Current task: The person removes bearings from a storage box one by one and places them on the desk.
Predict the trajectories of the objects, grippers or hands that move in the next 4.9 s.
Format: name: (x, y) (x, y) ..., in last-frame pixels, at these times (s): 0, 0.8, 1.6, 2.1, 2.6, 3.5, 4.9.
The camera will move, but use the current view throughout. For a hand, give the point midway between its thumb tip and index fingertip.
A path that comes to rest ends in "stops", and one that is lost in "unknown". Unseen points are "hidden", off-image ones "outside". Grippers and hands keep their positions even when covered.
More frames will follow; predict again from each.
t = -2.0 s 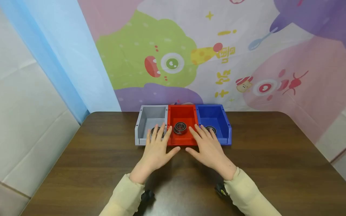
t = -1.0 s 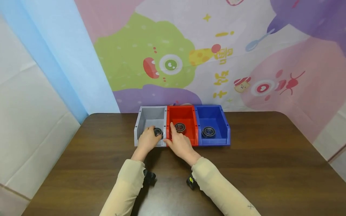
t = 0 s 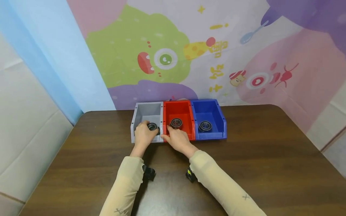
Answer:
black and silver ball bearing: (152, 127) (150, 126) (141, 141) (141, 153) (141, 157) (140, 158) hidden
left hand: (153, 125) (151, 124) (144, 139) (143, 149) (143, 155) (144, 156) (158, 129)

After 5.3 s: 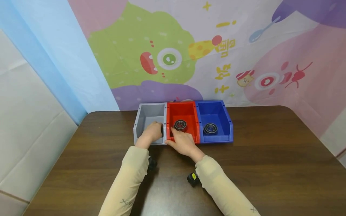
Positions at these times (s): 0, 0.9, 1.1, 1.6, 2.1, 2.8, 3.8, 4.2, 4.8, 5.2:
black and silver ball bearing: (161, 130) (160, 128) (159, 128) (156, 128) (156, 129) (157, 147) (163, 161) (163, 161) (159, 161) (159, 161)
left hand: (161, 130) (160, 128) (159, 128) (157, 126) (157, 127) (159, 145) (164, 160) (164, 159) (163, 138) (164, 132)

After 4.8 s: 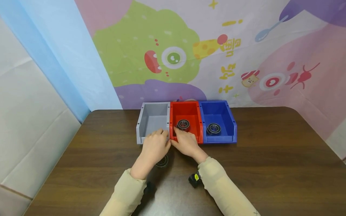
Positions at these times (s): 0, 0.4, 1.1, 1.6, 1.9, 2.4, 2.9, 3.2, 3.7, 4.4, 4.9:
black and silver ball bearing: (183, 124) (183, 124) (179, 124) (179, 126) (178, 126) (180, 127) (179, 127) (180, 122) (181, 134) (179, 154) (179, 156)
right hand: (170, 132) (170, 132) (175, 123) (175, 124) (176, 125) (178, 126) (177, 126) (176, 126) (177, 133) (175, 152) (175, 155)

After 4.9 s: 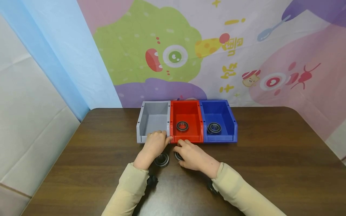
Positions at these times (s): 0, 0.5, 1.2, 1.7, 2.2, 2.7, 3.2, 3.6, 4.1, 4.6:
black and silver ball bearing: (182, 126) (182, 126) (182, 126) (180, 126) (180, 126) (180, 127) (181, 127) (180, 126) (181, 128) (186, 137)
right hand: (175, 154) (174, 156) (176, 135) (177, 123) (176, 126) (177, 127) (178, 127) (176, 126) (176, 126) (180, 137)

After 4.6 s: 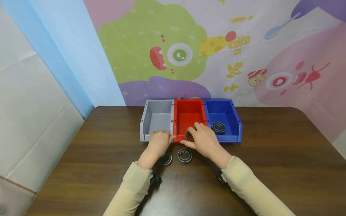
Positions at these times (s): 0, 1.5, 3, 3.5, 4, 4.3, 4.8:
black and silver ball bearing: (190, 136) (199, 156) (203, 156) stops
right hand: (183, 136) (192, 156) (209, 124) stops

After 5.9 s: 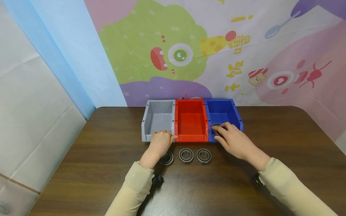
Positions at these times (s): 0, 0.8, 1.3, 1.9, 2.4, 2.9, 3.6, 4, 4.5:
black and silver ball bearing: (220, 132) (222, 153) (221, 157) stops
right hand: (210, 132) (211, 153) (211, 157) (211, 153) (213, 127) (209, 122) (209, 126) (210, 126) (212, 123)

